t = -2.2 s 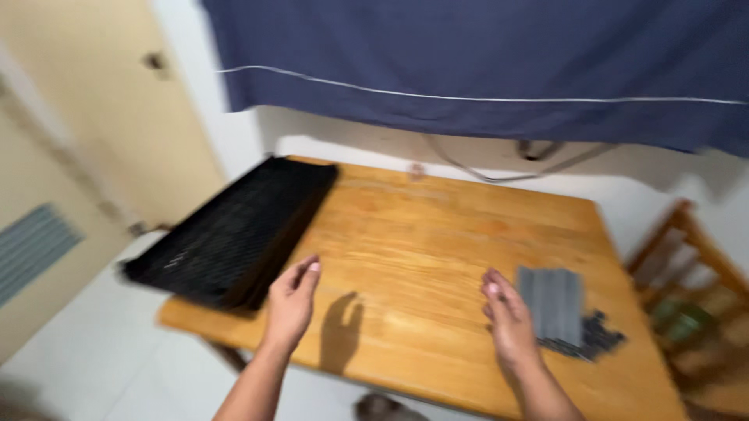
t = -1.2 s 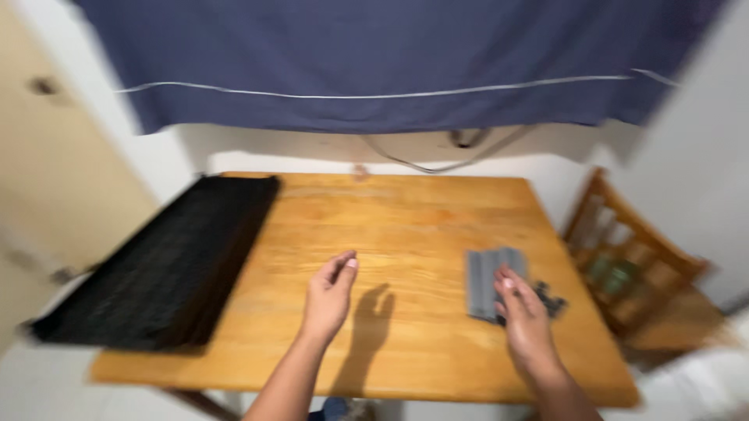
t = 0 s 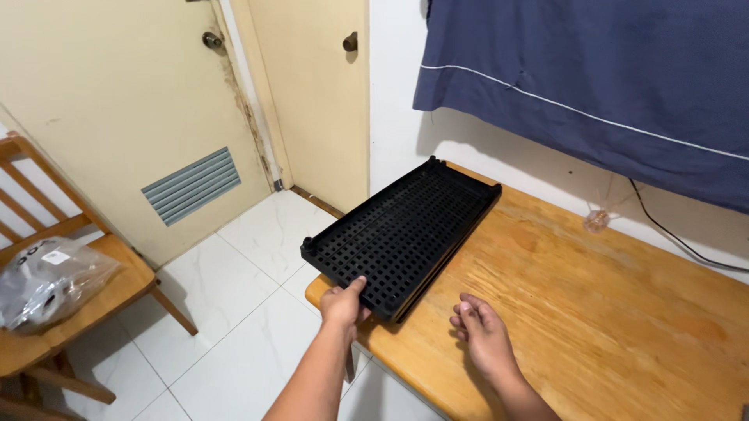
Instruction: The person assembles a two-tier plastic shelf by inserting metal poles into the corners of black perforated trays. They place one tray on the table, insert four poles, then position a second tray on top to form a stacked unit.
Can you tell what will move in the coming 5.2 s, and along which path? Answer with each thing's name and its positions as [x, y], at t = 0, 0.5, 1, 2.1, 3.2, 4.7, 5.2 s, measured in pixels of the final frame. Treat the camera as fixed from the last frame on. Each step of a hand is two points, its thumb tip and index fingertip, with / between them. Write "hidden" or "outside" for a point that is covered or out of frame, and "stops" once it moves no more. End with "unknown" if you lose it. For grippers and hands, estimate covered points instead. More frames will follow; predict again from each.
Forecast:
black perforated tray: [404, 234] [407, 237] [504, 245] [627, 309] [598, 319] [599, 306] [595, 309]
left hand: [360, 278]/[353, 285] [337, 272]/[338, 272] [377, 255]/[386, 248] [498, 236]/[493, 223] [480, 250]/[479, 245] [588, 349]/[590, 344] [590, 351]/[584, 346]
right hand: [465, 304]/[461, 296] [528, 289]/[519, 285] [748, 253]/[702, 266] outside outside outside outside

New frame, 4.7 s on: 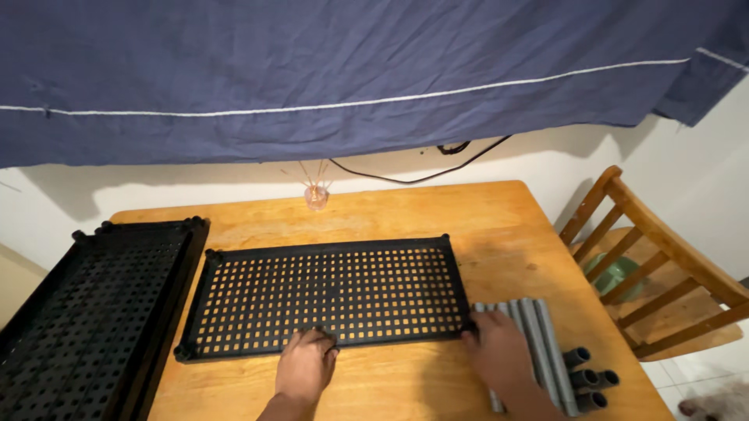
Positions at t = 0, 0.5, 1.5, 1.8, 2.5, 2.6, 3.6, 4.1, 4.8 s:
gray metal pole: hidden [530, 352] [535, 344] [511, 324] [490, 326] [482, 312] [491, 312] stops
left hand: [334, 351]/[335, 341] [337, 349]/[335, 345] [337, 351]/[334, 346] [377, 337]/[364, 321] [509, 346]/[505, 322] [492, 317]/[483, 303] [402, 348]/[408, 342] [395, 349]/[408, 339] [390, 349]/[392, 343]
right hand: [468, 334]/[475, 318] [530, 362]/[552, 361] [529, 355]/[550, 364] [516, 345]/[535, 342] [484, 359]/[486, 326] [496, 351]/[494, 327] [493, 300]/[498, 288] [474, 301]/[505, 298] [495, 301]/[500, 284]

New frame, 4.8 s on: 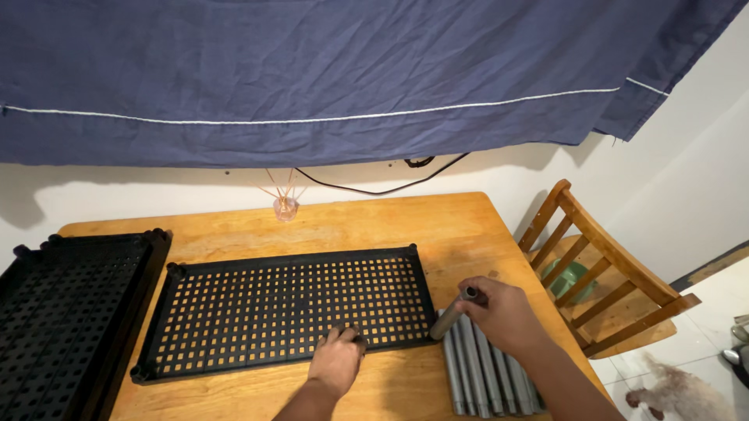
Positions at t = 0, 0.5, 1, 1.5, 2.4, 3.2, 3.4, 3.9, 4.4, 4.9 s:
right hand: [457, 305]/[463, 288] [452, 300]/[471, 273] [449, 303]/[468, 294] [457, 307]/[460, 289] [456, 306]/[457, 289] [455, 304]/[459, 273] [457, 304]/[457, 287] [450, 298]/[473, 301] [453, 301]/[468, 297] [454, 300]/[458, 273]

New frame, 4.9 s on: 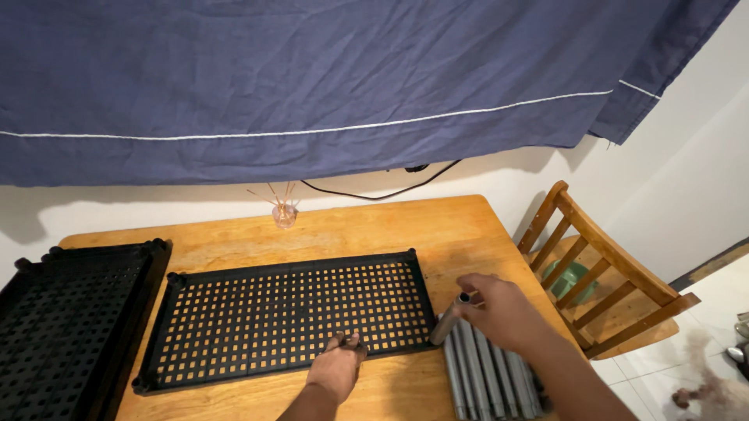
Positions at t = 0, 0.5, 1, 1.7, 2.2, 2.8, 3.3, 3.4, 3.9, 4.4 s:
right hand: [453, 305]/[457, 278] [449, 304]/[469, 301] [458, 308]/[458, 290] [448, 307]/[468, 320] [454, 304]/[457, 292] [454, 310]/[455, 293] [447, 297]/[471, 301] [448, 301]/[469, 303] [453, 304]/[463, 294] [453, 313]/[451, 289]

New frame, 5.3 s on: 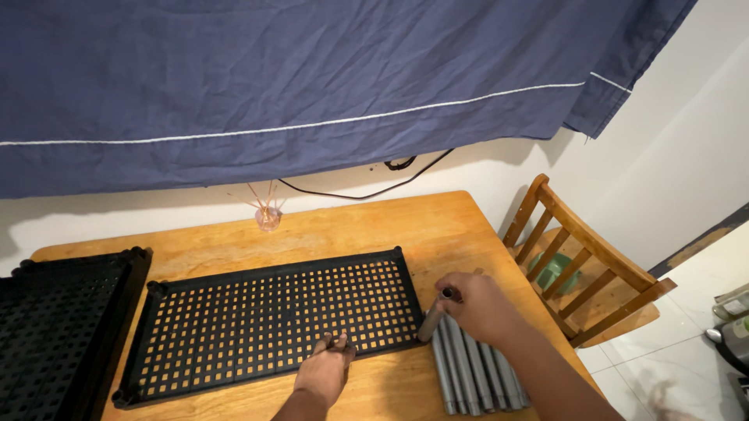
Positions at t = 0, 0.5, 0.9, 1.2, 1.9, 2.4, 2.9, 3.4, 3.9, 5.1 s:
gray metal pole: hidden hidden hidden hidden hidden hidden hidden hidden [458, 354] [455, 334]
left hand: [343, 362]/[350, 351] [342, 362]/[351, 352] [340, 363]/[351, 346] [343, 362]/[352, 349] [342, 364]/[351, 352] [343, 363]/[352, 348] [348, 367]/[351, 351] [356, 368]/[354, 343] [336, 395]/[338, 366] [409, 388]/[406, 373]
right hand: [438, 304]/[439, 287] [430, 300]/[456, 299] [435, 306]/[437, 286] [430, 303]/[454, 297] [435, 304]/[444, 288] [429, 304]/[454, 304] [427, 306]/[454, 293] [455, 327]/[473, 320] [441, 398]/[459, 396] [452, 382]/[469, 387]

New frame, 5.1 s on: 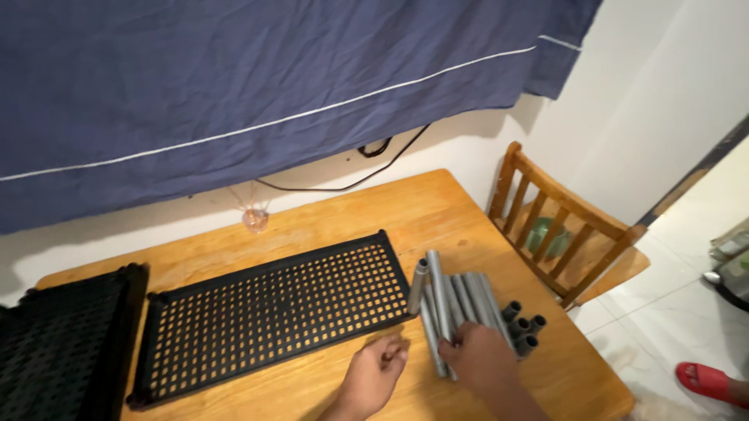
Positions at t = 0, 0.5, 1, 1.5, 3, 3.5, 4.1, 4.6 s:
gray metal pole: [440, 299] [451, 232] [410, 217] [354, 212] [327, 210] [357, 211] [381, 205] [384, 215]
left hand: [402, 355]/[400, 342] [458, 242]/[448, 222] [400, 209]/[397, 210] [298, 232]/[297, 228] [273, 247]/[262, 235] [321, 257]/[331, 254] [380, 328]/[345, 307] [382, 328]/[349, 310]
right hand: [440, 343]/[458, 346] [459, 293]/[470, 286] [452, 252]/[453, 239] [409, 198]/[401, 187] [381, 182]/[370, 163] [380, 185]/[362, 167] [383, 195]/[375, 183] [386, 205]/[381, 195]

